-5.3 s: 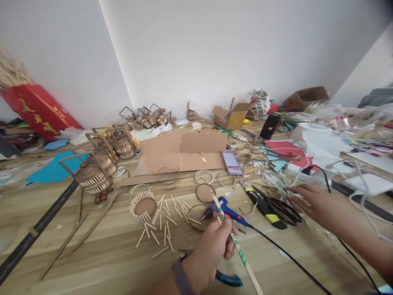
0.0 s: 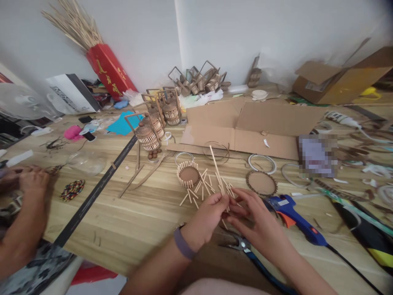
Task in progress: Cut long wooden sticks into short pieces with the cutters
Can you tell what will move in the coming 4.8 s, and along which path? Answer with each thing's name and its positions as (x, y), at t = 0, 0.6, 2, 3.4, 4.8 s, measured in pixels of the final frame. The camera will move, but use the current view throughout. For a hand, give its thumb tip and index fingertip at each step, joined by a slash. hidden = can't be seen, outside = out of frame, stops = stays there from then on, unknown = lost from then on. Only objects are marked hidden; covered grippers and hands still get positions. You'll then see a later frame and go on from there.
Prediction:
blue-handled cutters: (244, 246) (244, 246) hidden (253, 226) (256, 230)
long wooden stick: (218, 176) (216, 173) (226, 178) (249, 198) (255, 199)
left hand: (235, 194)/(235, 205) (234, 196)/(233, 208) (232, 199)/(232, 214) (247, 221)/(261, 246) (245, 228)/(257, 250)
right hand: (231, 212)/(229, 191) (243, 230)/(240, 208) unknown

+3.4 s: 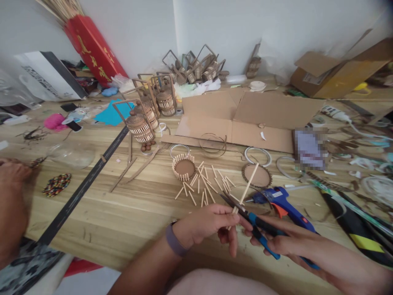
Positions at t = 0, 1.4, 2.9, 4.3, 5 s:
blue-handled cutters: (249, 219) (251, 222) (249, 216) (245, 191) (242, 194)
long wooden stick: (246, 191) (252, 191) (254, 191) (253, 191) (260, 194)
left hand: (244, 214)/(256, 237) (241, 220)/(252, 241) (239, 209)/(247, 228) (219, 191)/(219, 182) (224, 202)/(223, 212)
right hand: (270, 243)/(243, 220) (263, 245)/(243, 228) (263, 246)/(241, 217) (238, 193)/(240, 194) (236, 196)/(243, 201)

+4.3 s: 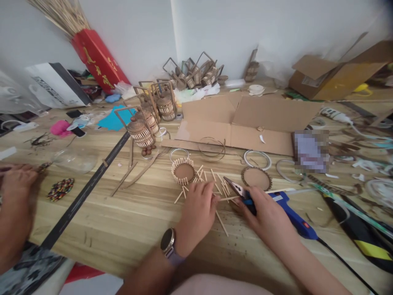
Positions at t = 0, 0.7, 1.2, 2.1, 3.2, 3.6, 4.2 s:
blue-handled cutters: (243, 195) (240, 198) (266, 205) (239, 205) (253, 226) stops
long wooden stick: (252, 195) (258, 198) (260, 202) (228, 185) (244, 198) (246, 202) (249, 203)
left hand: (217, 196)/(218, 186) (223, 206)/(222, 216) (234, 210)/(230, 228) (231, 196)/(230, 212) (246, 215)/(243, 231) (245, 220)/(242, 234) (243, 222)/(244, 239)
right hand: (237, 197)/(239, 197) (235, 200)/(242, 205) (248, 207)/(253, 212) (232, 210)/(227, 192) (253, 239)/(243, 236) (247, 238)/(238, 241) (248, 240)/(245, 246)

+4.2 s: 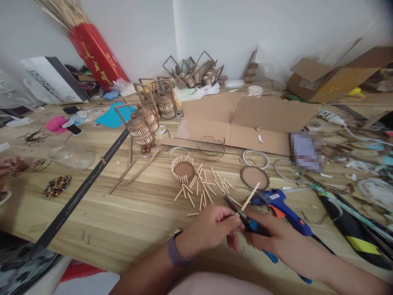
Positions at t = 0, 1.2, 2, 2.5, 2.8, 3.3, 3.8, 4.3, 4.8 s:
blue-handled cutters: (249, 222) (248, 222) (245, 199) (241, 200) (238, 199) (253, 211) (239, 213) (239, 212) (233, 209)
long wooden stick: (248, 201) (250, 201) (242, 202) (246, 203) (247, 202) (243, 216) (232, 215) (224, 216) (231, 212)
left hand: (242, 220)/(243, 235) (239, 215)/(241, 231) (226, 205)/(226, 219) (220, 210)/(222, 214) (219, 211)/(221, 217) (226, 191)/(224, 208) (238, 211)/(238, 228) (238, 204)/(233, 218) (238, 203)/(237, 212)
right hand: (246, 236)/(244, 242) (244, 233)/(243, 237) (242, 203)/(238, 195) (237, 201)/(240, 206) (234, 201)/(239, 207) (240, 215)/(245, 219) (236, 217)/(225, 194) (231, 216)/(227, 187) (227, 213)/(227, 187)

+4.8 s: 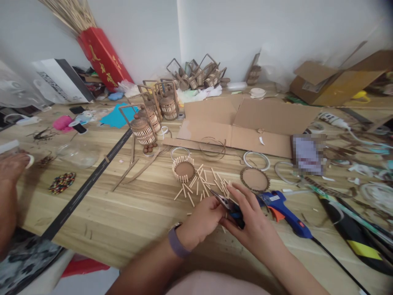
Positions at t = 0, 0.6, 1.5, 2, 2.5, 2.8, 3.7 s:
blue-handled cutters: (232, 209) (264, 233) (253, 228) (252, 227) (252, 227) (251, 226) (250, 224)
long wooden stick: (230, 212) (238, 207) (247, 211) (247, 211) (247, 212) (247, 212) (246, 206)
left hand: (237, 203)/(236, 212) (243, 211)/(239, 222) (248, 221)/(242, 236) (244, 222)/(240, 233) (247, 218)/(243, 236) (247, 215)/(242, 234) (241, 212)/(239, 228)
right hand: (227, 213)/(226, 187) (264, 249)/(259, 248) (245, 240)/(239, 247) (237, 234)/(239, 249) (244, 238)/(240, 239) (244, 237)/(243, 237) (237, 229)/(239, 232)

